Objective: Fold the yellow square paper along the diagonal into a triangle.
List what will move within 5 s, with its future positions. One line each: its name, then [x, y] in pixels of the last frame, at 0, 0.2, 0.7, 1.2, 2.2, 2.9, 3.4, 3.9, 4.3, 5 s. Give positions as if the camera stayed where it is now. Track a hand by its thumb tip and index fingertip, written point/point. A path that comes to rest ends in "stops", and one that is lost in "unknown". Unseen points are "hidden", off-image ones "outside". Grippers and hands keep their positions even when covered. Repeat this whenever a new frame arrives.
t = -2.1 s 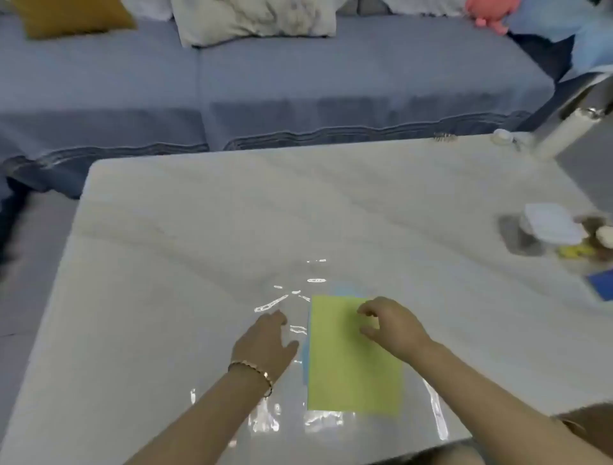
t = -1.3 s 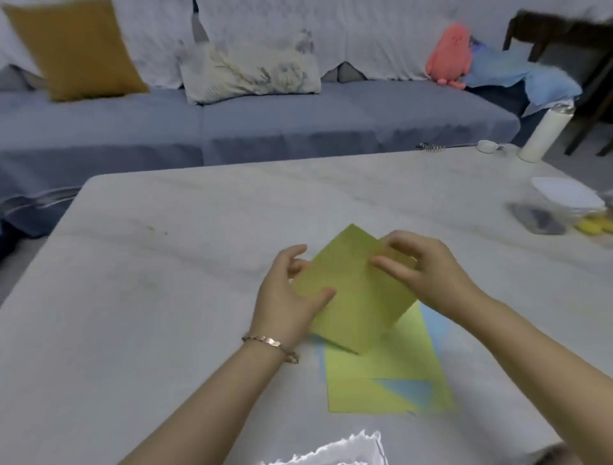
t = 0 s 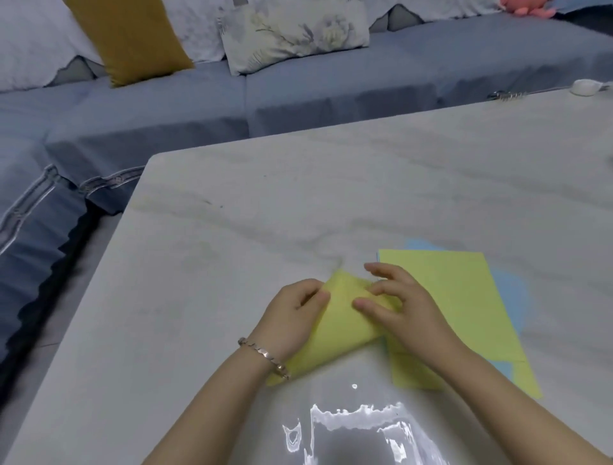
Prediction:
yellow square paper: [340, 321] [339, 316] [351, 322] [347, 328] [298, 313] [287, 313] [283, 322] [290, 319] [297, 315] [303, 316]
left hand: [328, 288]/[331, 306] [329, 282]/[331, 304] [340, 298]/[339, 282] [335, 294]/[336, 280] [286, 283]/[290, 274] [288, 347]/[311, 330] [217, 382]/[240, 350] [290, 322]/[283, 290] [284, 335]/[282, 291] [294, 331]/[250, 297]
right hand: [350, 302]/[360, 306] [345, 294]/[352, 299] [351, 290]/[360, 278] [352, 294]/[351, 277] [309, 277]/[303, 274] [309, 281]/[304, 274] [309, 279]/[303, 272] [313, 285]/[308, 275] [316, 361]/[307, 348] [408, 340]/[413, 313]

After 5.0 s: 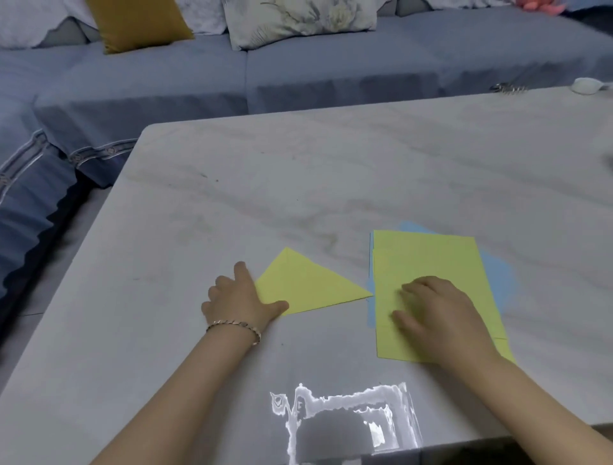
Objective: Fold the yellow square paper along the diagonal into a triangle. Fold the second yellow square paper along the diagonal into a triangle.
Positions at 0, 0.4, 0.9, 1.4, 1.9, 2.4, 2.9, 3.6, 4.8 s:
yellow square paper: [295, 286] [250, 266] [230, 262] stops
yellow square paper: [431, 276] [432, 279] [417, 284] [344, 312] [350, 311] [348, 309] [346, 311] [333, 311] [295, 303]
left hand: [285, 303]/[243, 269] [219, 282]/[211, 284] [335, 279]/[331, 283] [311, 300]/[309, 274] [335, 293]/[339, 300] [347, 272]/[348, 254] [341, 272]/[342, 253] [325, 272]/[331, 257] [269, 355]/[309, 329]
right hand: [396, 315]/[402, 291] [394, 339]/[407, 304] [388, 308]/[383, 307] [358, 341]/[354, 343] [364, 272]/[364, 282] [351, 266]/[357, 261] [344, 272]/[348, 261] [336, 263]/[330, 260] [304, 262]/[303, 264]

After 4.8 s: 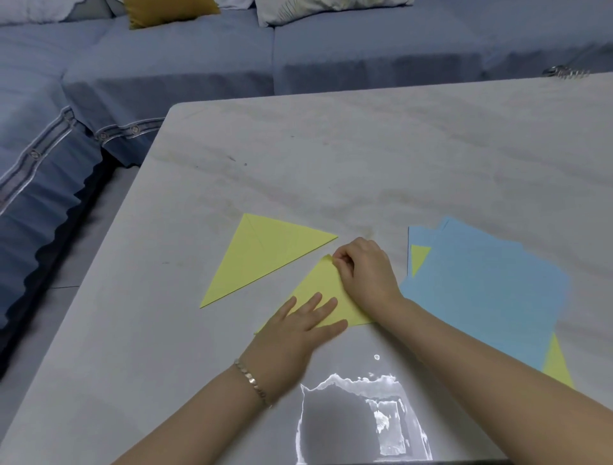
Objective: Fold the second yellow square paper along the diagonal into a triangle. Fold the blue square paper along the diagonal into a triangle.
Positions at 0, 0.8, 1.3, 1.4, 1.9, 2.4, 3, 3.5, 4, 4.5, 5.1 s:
yellow square paper: [328, 297] [321, 304] [334, 294] [341, 296] [348, 297] [341, 296] [277, 251] [266, 259] stops
blue square paper: [490, 290] [490, 290] [490, 290] [490, 290] [490, 290] [510, 294] [510, 291] [490, 297] [487, 289] [375, 293] [371, 308]
left hand: [299, 349]/[341, 325] [261, 304]/[278, 292] [334, 292]/[326, 258] [332, 296]/[326, 253] [331, 296]/[326, 252] [336, 305]/[288, 268] [264, 250]/[243, 218] [390, 307]/[382, 292] [427, 291]/[402, 278] [333, 275]/[341, 256] [360, 274]/[360, 286]
right hand: [338, 254]/[335, 257] [338, 255]/[336, 257] [337, 298]/[330, 290] [345, 322]/[344, 311] [406, 332]/[402, 328] [439, 309]/[454, 277] [438, 326]/[459, 297] [423, 310]/[433, 323] [432, 326]/[425, 297] [423, 335]/[400, 301] [388, 306]/[396, 308]

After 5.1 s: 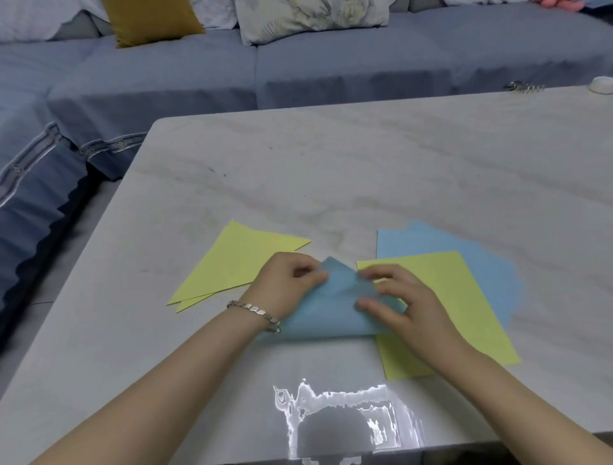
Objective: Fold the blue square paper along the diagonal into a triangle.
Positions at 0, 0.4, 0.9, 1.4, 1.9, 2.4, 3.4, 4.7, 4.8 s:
blue square paper: [333, 305] [345, 310] [350, 313] [352, 318] [353, 319] [355, 315] [331, 305] [341, 300] [343, 301]
left hand: [326, 274]/[326, 285] [344, 274]/[346, 267] [336, 279]/[344, 271] [337, 282]/[344, 268] [336, 281]/[345, 270] [336, 275]/[344, 263] [323, 347]/[328, 333] [311, 313]/[308, 302] [312, 316]/[311, 300]
right hand: [349, 302]/[357, 304] [348, 282]/[357, 285] [359, 278]/[357, 272] [360, 282]/[359, 271] [363, 278]/[355, 270] [348, 266]/[347, 255] [340, 264]/[335, 267] [333, 342]/[334, 331] [352, 345]/[352, 335]

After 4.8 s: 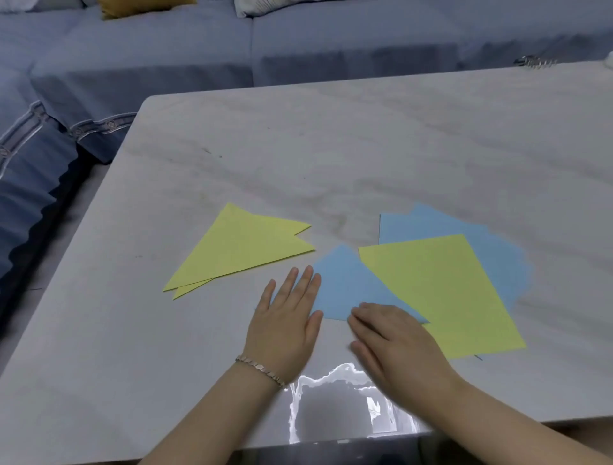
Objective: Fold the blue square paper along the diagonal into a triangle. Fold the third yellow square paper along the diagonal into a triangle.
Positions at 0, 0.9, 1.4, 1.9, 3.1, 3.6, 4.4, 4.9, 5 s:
blue square paper: [345, 288] [350, 290] [260, 217] [249, 236] stops
yellow square paper: [442, 292] [436, 297] [416, 292] [345, 320] [356, 291] [359, 297] [363, 301] [351, 287] [351, 290]
left hand: [312, 302]/[311, 286] [324, 304]/[294, 274] [234, 230]/[228, 220] [333, 264]/[326, 243] [348, 254]/[352, 254] [342, 261]/[348, 244] [345, 262]/[354, 252] [338, 273]/[339, 254] [346, 306]/[355, 281]
right hand: [354, 332]/[354, 321] [444, 289]/[483, 258] [451, 270]/[454, 282] [363, 274]/[362, 245] [350, 256]/[360, 261] [357, 255]/[357, 239] [357, 251]/[353, 237] [350, 239]/[344, 244] [351, 245]/[345, 249]

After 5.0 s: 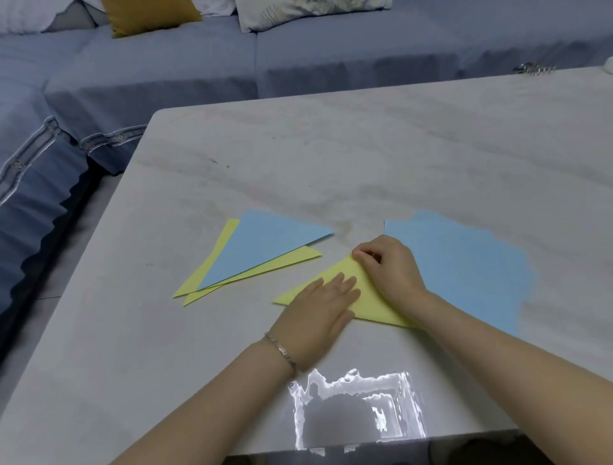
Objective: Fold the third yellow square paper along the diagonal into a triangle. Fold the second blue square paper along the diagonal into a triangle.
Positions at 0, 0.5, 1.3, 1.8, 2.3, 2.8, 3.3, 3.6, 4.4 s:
yellow square paper: [359, 294] [347, 297] [356, 295] [365, 297] [353, 256] [290, 246] stops
blue square paper: [447, 272] [447, 272] [447, 272] [447, 272] [447, 272] [484, 270] [426, 283] [378, 299] [380, 323]
left hand: [354, 311]/[362, 286] [307, 328]/[316, 322] [326, 311]/[331, 313] [326, 298]/[309, 265] [296, 252]/[279, 255] [358, 279]/[345, 258] [342, 258]/[354, 257] [303, 268]/[302, 264] [359, 281]/[364, 284]
right hand: [357, 251]/[351, 255] [357, 253]/[351, 256] [346, 301]/[338, 294] [421, 337]/[417, 335] [426, 305]/[434, 266] [418, 285]/[427, 294] [399, 334]/[383, 299] [403, 316]/[386, 317] [358, 290]/[372, 288]

